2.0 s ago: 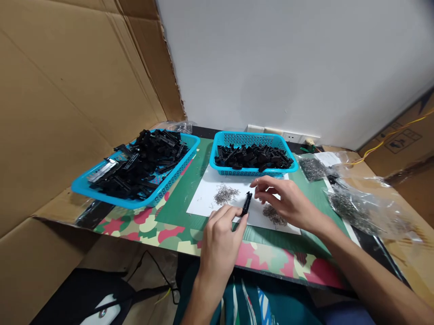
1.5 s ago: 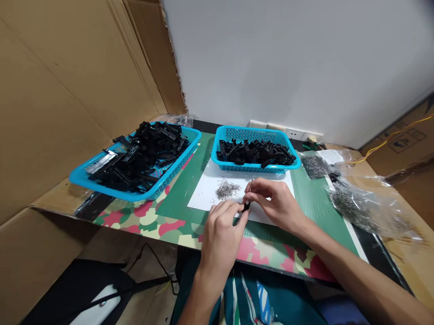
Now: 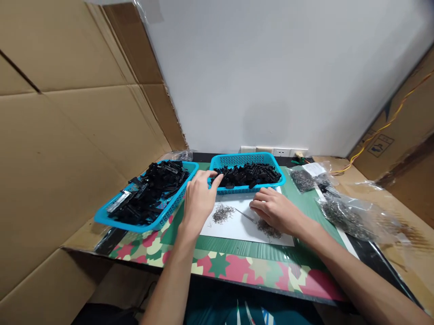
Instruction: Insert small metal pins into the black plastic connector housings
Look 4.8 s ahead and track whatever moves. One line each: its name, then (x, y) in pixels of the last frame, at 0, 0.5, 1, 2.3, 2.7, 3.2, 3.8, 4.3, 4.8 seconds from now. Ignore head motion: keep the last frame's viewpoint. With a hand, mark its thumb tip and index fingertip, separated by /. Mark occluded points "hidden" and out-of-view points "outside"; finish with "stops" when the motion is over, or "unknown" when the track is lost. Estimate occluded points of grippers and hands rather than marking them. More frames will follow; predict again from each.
left hand: (218, 175)/(217, 176) (185, 176)/(180, 174) unknown
right hand: (252, 208)/(255, 213) (257, 205)/(257, 213) (266, 204)/(264, 210) (240, 210)/(237, 212) (241, 210)/(240, 213) (244, 210)/(237, 211) (234, 221)/(234, 219) (233, 219)/(233, 222) (236, 216)/(237, 223)

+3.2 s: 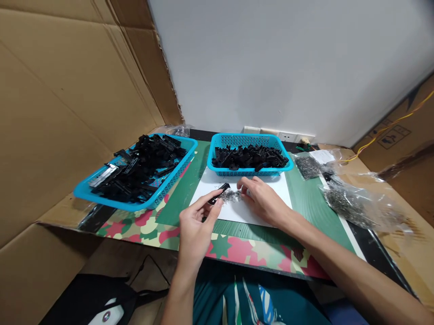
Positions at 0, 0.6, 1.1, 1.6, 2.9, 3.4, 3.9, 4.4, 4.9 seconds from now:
black plastic connector housing: (218, 194) (223, 199) (220, 197) (220, 195) (234, 201) (237, 203) (235, 204) (240, 201) (237, 198)
left hand: (223, 201)/(221, 191) (233, 206)/(238, 205) (235, 205)/(237, 201) (234, 204)/(237, 201) (218, 202)/(232, 198) (219, 203)/(229, 205) (224, 202)/(227, 207) (223, 202)/(232, 204) (229, 209)/(230, 203)
right hand: (245, 193)/(238, 193) (238, 204)/(238, 202) (237, 201)/(237, 204) (240, 199)/(240, 206) (236, 217)/(235, 221) (234, 219)/(233, 219) (242, 216)/(232, 218) (252, 206)/(240, 212) (246, 197)/(238, 195)

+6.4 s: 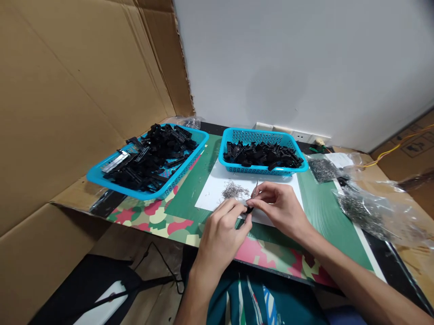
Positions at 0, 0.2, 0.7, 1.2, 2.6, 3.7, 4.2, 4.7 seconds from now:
black plastic connector housing: (248, 209) (248, 210) (246, 208) (240, 194) (238, 190) (250, 194) (258, 197) (262, 206)
thin metal pick tool: (256, 188) (256, 190) (255, 195) (273, 184) (268, 187) stops
left hand: (246, 214)/(249, 216) (246, 214)/(249, 217) (245, 211)/(249, 212) (239, 201)/(236, 200) (242, 203)/(248, 200) (257, 208)/(259, 214) (257, 209)/(259, 194) (261, 213)/(268, 206)
right hand: (245, 201)/(253, 202) (246, 203)/(252, 206) (251, 198)/(252, 200) (280, 185)/(274, 187) (291, 195)/(292, 200) (265, 203)/(262, 203) (275, 191)/(275, 197) (269, 197)/(270, 203)

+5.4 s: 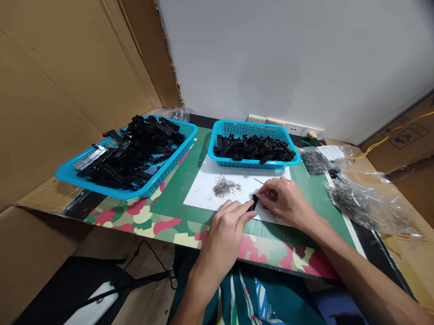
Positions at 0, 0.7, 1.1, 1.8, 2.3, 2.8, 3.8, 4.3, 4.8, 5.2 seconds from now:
black plastic connector housing: (253, 203) (254, 204) (253, 204) (253, 203) (253, 203) (254, 202) (254, 200) (251, 191) hidden hidden
thin metal pick tool: (260, 181) (260, 181) (260, 181) (261, 181) (263, 180) (262, 182) (262, 184) (265, 180) (273, 184) (273, 184)
left hand: (250, 210)/(258, 202) (251, 210)/(258, 203) (250, 211)/(258, 202) (250, 211)/(260, 205) (251, 211)/(259, 202) (252, 212)/(261, 206) (249, 210)/(261, 201) (248, 202)/(246, 186) (259, 131)/(258, 130) (250, 131)/(249, 129)
right hand: (260, 195)/(260, 200) (260, 195)/(261, 200) (259, 196)/(263, 203) (267, 183)/(267, 186) (268, 183)/(265, 184) (258, 181)/(265, 183) (258, 185)/(260, 186) (267, 181)/(261, 183) (273, 178)/(263, 171) (290, 170)/(285, 177)

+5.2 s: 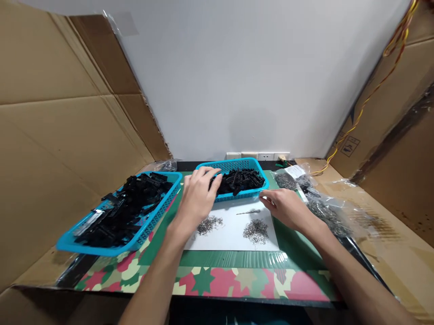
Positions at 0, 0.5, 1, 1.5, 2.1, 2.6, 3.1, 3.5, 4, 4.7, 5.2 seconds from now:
black plastic connector housing: hidden hidden hidden hidden (145, 203) (205, 226) (228, 231) (229, 232) (236, 237) (238, 239) (239, 240)
left hand: (219, 175)/(220, 172) (131, 211)/(136, 211) (153, 211)/(150, 214) (154, 212)/(149, 217) (145, 207)/(142, 210) (201, 222)/(201, 215) (231, 238)/(237, 240) (231, 238)/(235, 244) (238, 246)/(235, 224) (245, 246)/(242, 232) (247, 250)/(242, 233)
right hand: (263, 198)/(261, 205) (259, 223)/(265, 228) (263, 215)/(269, 219) (261, 215)/(266, 218) (261, 211)/(261, 209) (244, 224)/(241, 224) (238, 237)/(234, 239) (237, 237)/(234, 240) (246, 225)/(246, 231) (244, 227)/(245, 234) (246, 229)/(245, 235)

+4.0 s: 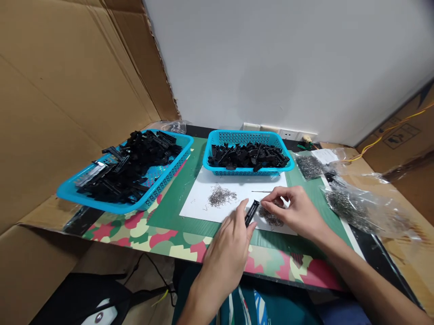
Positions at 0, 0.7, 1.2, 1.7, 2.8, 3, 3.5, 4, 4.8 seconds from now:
left hand: (253, 222)/(251, 200) (259, 224)/(256, 208) (261, 227)/(256, 210) (259, 226)/(256, 211) (260, 223)/(256, 214) (261, 224)/(256, 217) (263, 225)/(257, 215) (263, 226)/(258, 214) (260, 224)/(255, 212)

